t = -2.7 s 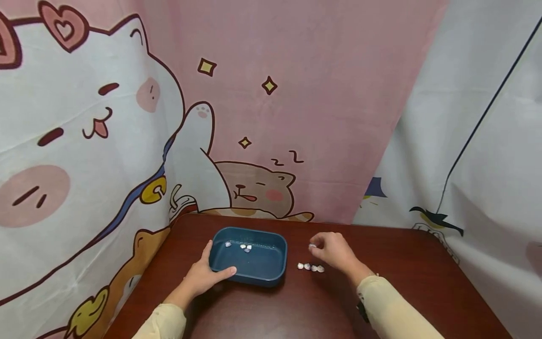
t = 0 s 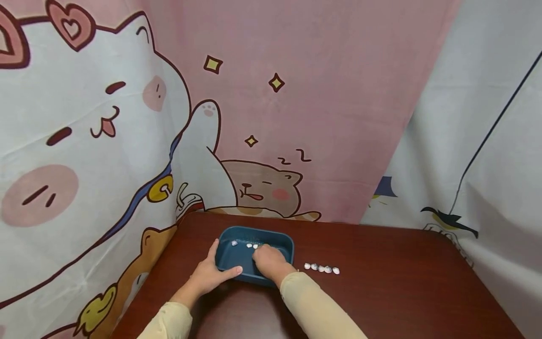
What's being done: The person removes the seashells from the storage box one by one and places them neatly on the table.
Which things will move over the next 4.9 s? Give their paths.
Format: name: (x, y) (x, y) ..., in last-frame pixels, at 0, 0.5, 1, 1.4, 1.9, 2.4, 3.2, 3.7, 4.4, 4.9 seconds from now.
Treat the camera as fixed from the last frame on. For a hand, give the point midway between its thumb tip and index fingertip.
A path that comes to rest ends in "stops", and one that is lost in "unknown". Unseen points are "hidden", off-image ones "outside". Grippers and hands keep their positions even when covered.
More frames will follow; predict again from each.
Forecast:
small purple seashell: hidden hidden hidden hidden hidden hidden (334, 254) (344, 272) stops
right hand: (261, 259) (270, 266) (270, 271) (272, 270) (270, 269) (273, 271) (336, 257) (348, 275) (347, 269) (290, 237)

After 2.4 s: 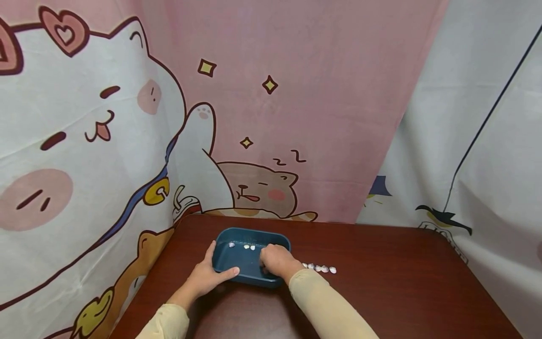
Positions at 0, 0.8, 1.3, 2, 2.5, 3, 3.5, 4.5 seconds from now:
small purple seashell: hidden (330, 253) (340, 271) stops
right hand: (270, 272) (332, 256) (344, 274) (344, 268) (286, 237) (256, 253) (264, 264) (269, 271)

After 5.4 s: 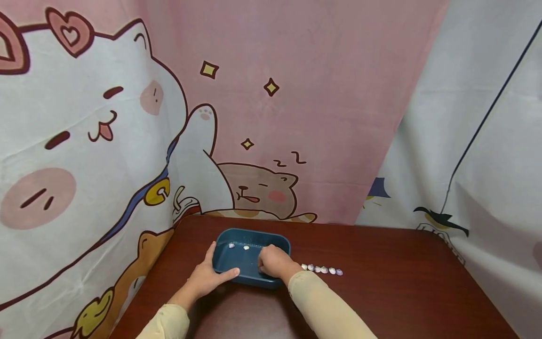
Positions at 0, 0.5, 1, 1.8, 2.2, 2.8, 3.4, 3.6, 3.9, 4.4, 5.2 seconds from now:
small lilac and white seashell: hidden hidden (262, 267) (262, 266) (263, 266) (263, 266) (263, 268) (263, 268) hidden hidden (347, 274)
right hand: (266, 272) (264, 268) (269, 268) (268, 264) (267, 266) (267, 266) (266, 268) (266, 270) (268, 270) (317, 248) (351, 276)

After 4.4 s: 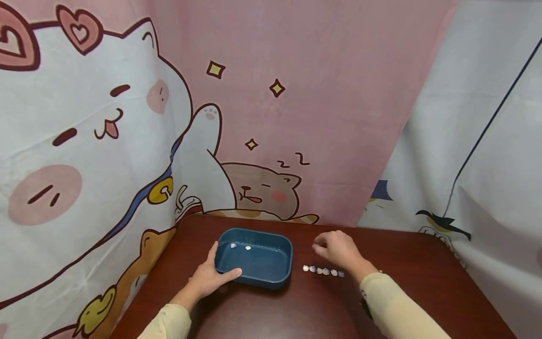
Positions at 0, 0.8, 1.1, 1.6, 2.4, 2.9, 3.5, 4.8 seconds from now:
small cream seashell: (247, 248) (247, 248) (247, 248) (247, 248) hidden hidden (263, 272) hidden
right hand: (319, 249) (353, 278) (352, 278) (353, 249) (252, 255) (261, 268) (268, 270) (272, 266)

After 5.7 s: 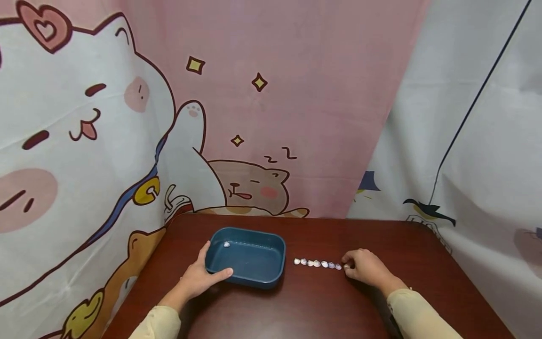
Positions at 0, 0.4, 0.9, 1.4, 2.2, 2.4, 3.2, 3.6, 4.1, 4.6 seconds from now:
small pale pinkish seashell: (226, 244) (226, 244) (226, 244) (226, 244) (226, 244) (230, 247) (247, 258) (256, 265) hidden hidden
right hand: (351, 269) (349, 269) (349, 269) (344, 248) (235, 260) (228, 258) (257, 266) (262, 264) (257, 267) (255, 265)

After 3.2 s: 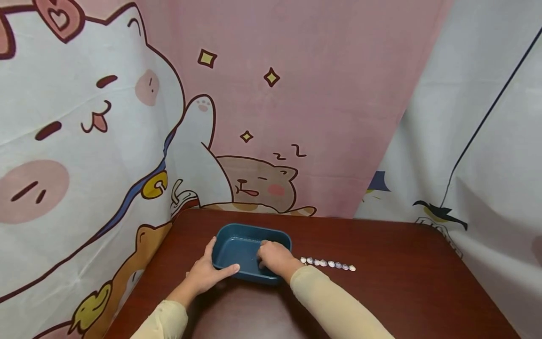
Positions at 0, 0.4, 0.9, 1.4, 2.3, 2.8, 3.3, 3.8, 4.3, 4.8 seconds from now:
small pale pinkish seashell: (254, 256) (263, 263) hidden hidden (363, 257) (362, 267) stops
right hand: (264, 264) (268, 262) (264, 265) (262, 263) (363, 254) (364, 264) (363, 265) (363, 267) (363, 267) (359, 268)

